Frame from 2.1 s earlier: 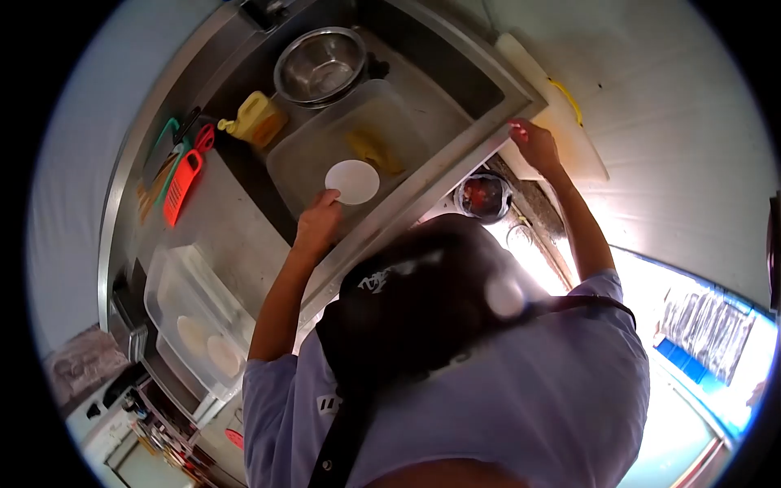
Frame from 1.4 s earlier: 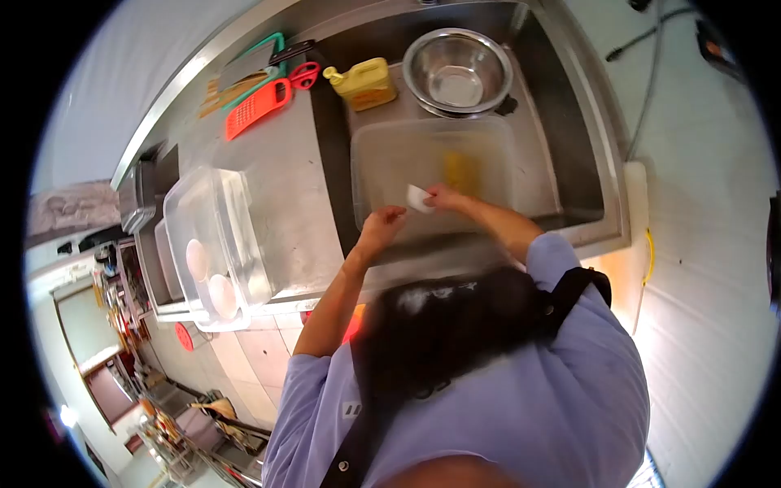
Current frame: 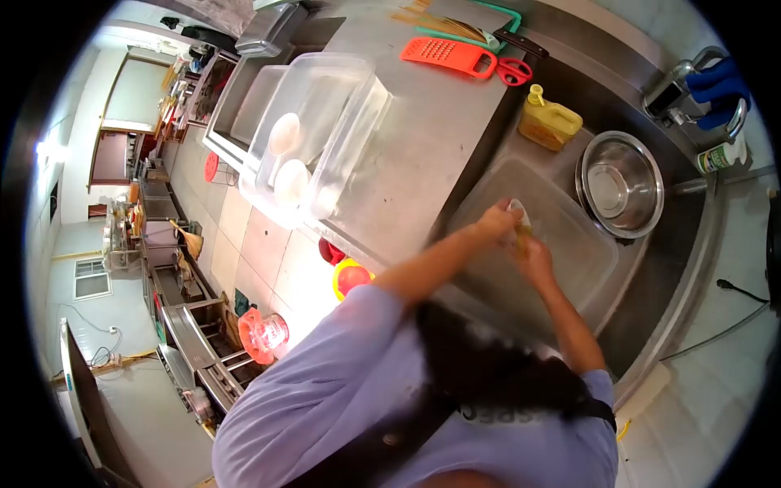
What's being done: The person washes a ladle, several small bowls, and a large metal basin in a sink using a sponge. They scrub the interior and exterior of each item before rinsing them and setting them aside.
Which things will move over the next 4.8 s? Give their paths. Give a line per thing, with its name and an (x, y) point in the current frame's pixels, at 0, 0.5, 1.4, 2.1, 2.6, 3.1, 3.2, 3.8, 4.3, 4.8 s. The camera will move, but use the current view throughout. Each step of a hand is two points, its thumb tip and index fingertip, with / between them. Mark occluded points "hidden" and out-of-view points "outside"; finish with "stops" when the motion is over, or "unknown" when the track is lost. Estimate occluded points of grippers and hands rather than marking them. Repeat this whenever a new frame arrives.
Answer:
small white bowl: (517, 216) (526, 205) (528, 226) (519, 175) (542, 136) (539, 148) (530, 178) (511, 236) (519, 237) (507, 233)
yellow sponge cloth: (522, 237) (531, 238) (540, 263) (545, 194) (538, 87) (549, 106) (559, 161) (534, 235) (534, 243) (536, 253)
left hand: (518, 210)/(516, 210) (534, 215)/(527, 196) (510, 197)/(529, 209) (496, 147)/(523, 160) (517, 110)/(541, 124) (517, 123)/(542, 136) (514, 151)/(536, 164) (507, 207)/(520, 228) (520, 216)/(524, 217) (509, 216)/(506, 213)
right hand: (512, 252)/(516, 233) (514, 245)/(518, 227) (542, 261)/(539, 260) (549, 200)/(549, 193) (531, 87)/(534, 82) (543, 101)/(547, 90) (553, 151)/(562, 138) (532, 238)/(533, 227) (544, 249)/(544, 240) (540, 244)/(538, 241)

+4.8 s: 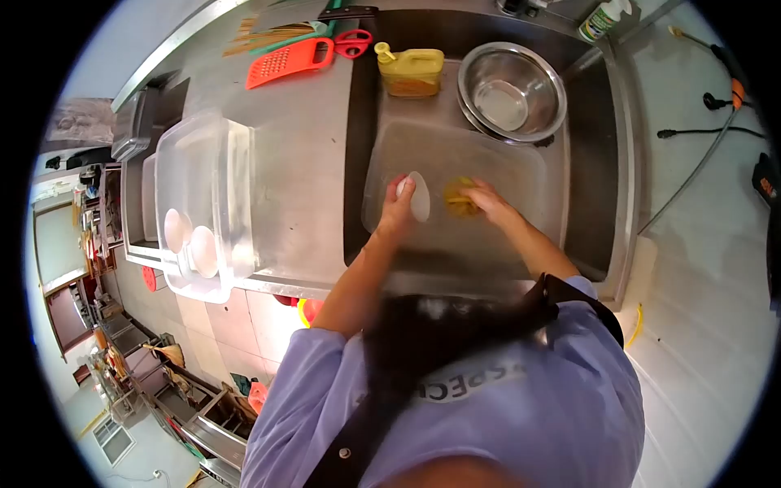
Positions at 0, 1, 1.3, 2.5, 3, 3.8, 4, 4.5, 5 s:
small white bowl: (417, 196) (426, 178) (423, 179) (433, 182) (421, 182) (452, 201) (424, 189) (423, 174) (280, 170)
yellow sponge cloth: (461, 198) (481, 205) (448, 190) (476, 190) (432, 179) (465, 194) (435, 200) (455, 200) (481, 227)
left hand: (409, 180)/(408, 177) (418, 191)/(416, 181) (422, 192)/(424, 179) (418, 188)/(422, 180) (428, 195)/(431, 188) (416, 205)/(421, 208) (425, 192)/(432, 194) (403, 186)/(410, 154) (175, 192)/(175, 192)
right hand: (457, 189)/(455, 187) (472, 207)/(474, 202) (452, 185)/(448, 177) (472, 180)/(474, 172) (443, 180)/(439, 168) (451, 199)/(453, 197) (423, 211)/(423, 203) (465, 213)/(449, 202) (487, 175)/(483, 155)

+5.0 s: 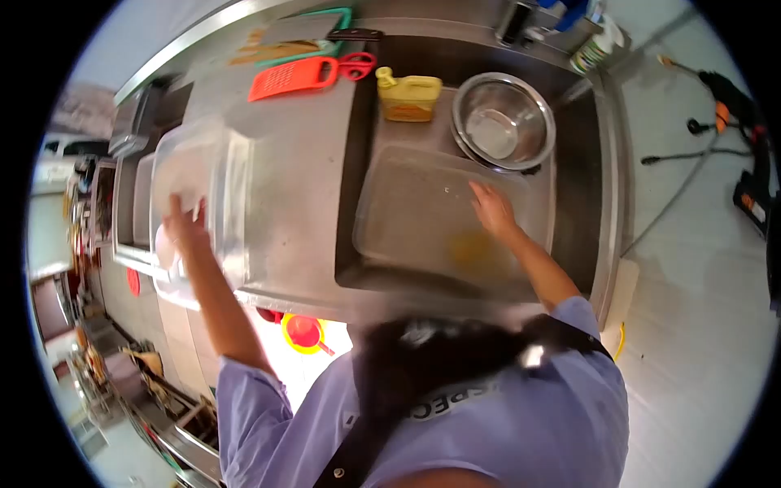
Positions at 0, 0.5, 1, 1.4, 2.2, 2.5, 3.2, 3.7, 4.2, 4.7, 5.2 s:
small white bowl: (280, 184) (183, 181) stops
yellow sponge cloth: (470, 250) (470, 250) (470, 250) (470, 250) (470, 250) (470, 250) (470, 250) (470, 250) (470, 250) (478, 216) (460, 180)
stainless steel basin: (504, 121) (506, 120) (507, 120) (505, 115) (496, 116) (494, 117) (509, 110) (456, 193) (429, 207) (426, 206) (432, 210)
stainless steel basin: hidden hidden (476, 133) (465, 126) (448, 122) (448, 127) (491, 125) stops
left hand: (174, 195)/(173, 195) (186, 194)/(179, 195) (311, 191)/(316, 181) (381, 206)/(389, 202) (455, 143)/(451, 144) (450, 147)/(445, 146) (436, 165)/(438, 166) (408, 153)/(404, 129) (395, 196)/(392, 209) (398, 198)/(397, 211) (412, 219)/(405, 229)
right hand: (477, 202)/(474, 183) (493, 164)/(493, 156) (513, 117)/(520, 121) (483, 136)/(492, 131) (468, 139)/(476, 139) (467, 140)/(473, 140) (565, 111)/(552, 112) (478, 168)/(486, 177) (480, 210)/(484, 203) (478, 216)/(472, 201) (457, 179)/(452, 182)

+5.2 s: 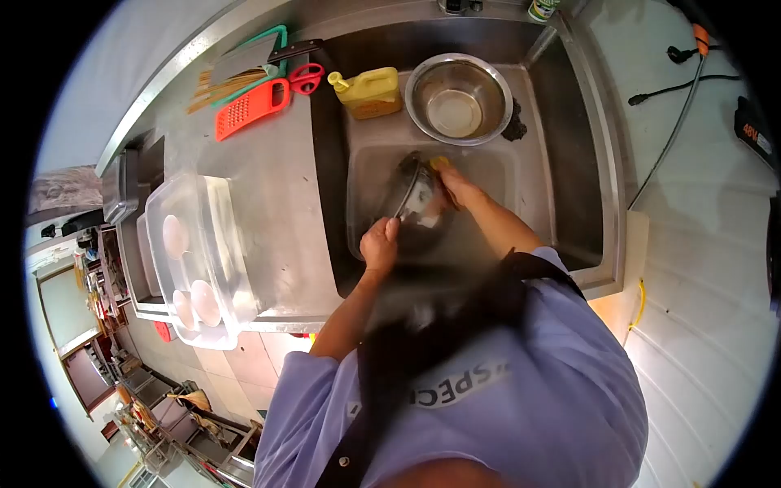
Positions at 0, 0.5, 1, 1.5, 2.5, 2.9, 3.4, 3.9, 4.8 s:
yellow sponge cloth: (439, 165) (434, 162) (468, 192) (432, 245) (448, 206) (442, 173) (488, 212) (450, 192) (456, 113)
stainless steel basin: (416, 203) (422, 205) (415, 202) (417, 202) (441, 194) (448, 196) (448, 205) (424, 199) (423, 65)
left hand: (395, 218)/(393, 228) (412, 203)/(406, 210) (408, 232)/(407, 230) (394, 234)/(398, 233) (412, 224)/(397, 211) (415, 226)/(414, 232) (410, 225)/(408, 223) (382, 217)/(380, 214) (414, 59)/(417, 15)
right hand: (436, 163)/(434, 167) (433, 161)/(434, 157) (468, 186)/(466, 180) (441, 263)/(433, 245) (453, 225)/(446, 214) (443, 167)/(445, 160) (463, 234)/(460, 227) (447, 190)/(447, 181) (451, 106)/(451, 106)

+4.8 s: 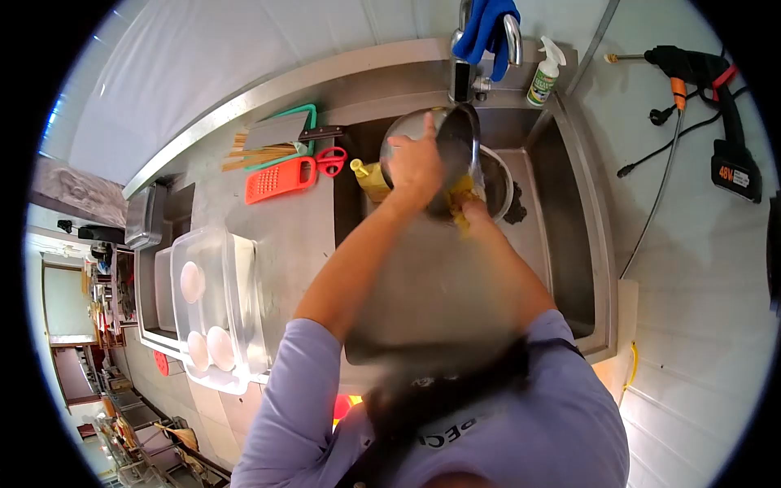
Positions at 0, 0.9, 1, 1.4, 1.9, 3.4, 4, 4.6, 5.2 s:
yellow sponge cloth: (461, 201) (465, 228) (469, 241) (454, 307) (441, 299) stops
stainless steel basin: (432, 159) (396, 154) (356, 161) (294, 224) (287, 227) stops
stainless steel basin: (493, 183) (493, 183) (493, 183) (493, 183) (493, 183) (469, 173) stops
dark scouring pad: (516, 206) (516, 206) (516, 206) (516, 206) (516, 206) (479, 182) (440, 188) (446, 201) (445, 202)
left hand: (424, 158)/(427, 116) (335, 175)/(330, 143) (307, 205)/(297, 183) (277, 272)/(267, 264) (260, 278)/(265, 271) (436, 200)/(426, 188) (441, 210)/(419, 187) (441, 201)/(424, 189) (441, 199)/(432, 192)
right hand: (456, 196)/(457, 196) (473, 203)/(461, 208) (474, 217)/(463, 224) (451, 308)/(453, 306) (501, 231)/(506, 226) (486, 192)/(483, 183) (437, 190)/(435, 188) (447, 204)/(444, 200) (452, 204)/(450, 204)

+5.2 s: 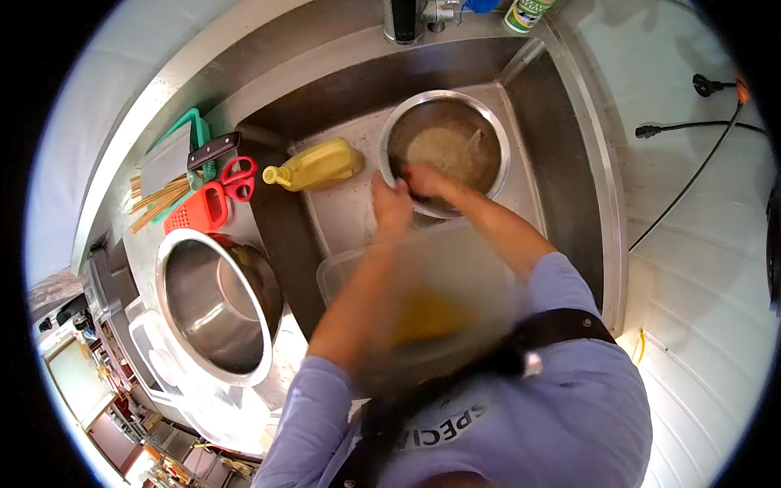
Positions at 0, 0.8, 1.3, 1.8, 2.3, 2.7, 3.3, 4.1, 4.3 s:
stainless steel basin: (444, 154) (449, 160) (447, 161) (460, 157) stops
dark scouring pad: (406, 177) (407, 166) (405, 176) (422, 183) (451, 200) (422, 149) (400, 134) (426, 173) (425, 194)
left hand: (401, 180)/(386, 171) (396, 185)/(389, 181) (386, 169)/(379, 152) (423, 199)/(414, 193) (417, 198)/(407, 191) (425, 195)/(414, 190) (429, 194)/(416, 188) (426, 194)/(417, 188) (414, 185)/(410, 184)
right hand: (415, 176)/(413, 173) (406, 156)/(404, 151) (410, 181)/(406, 179) (416, 174)/(414, 172) (461, 201)/(457, 199) (432, 153)/(431, 139) (413, 156)/(401, 134) (430, 168)/(431, 167) (437, 197)/(434, 188)

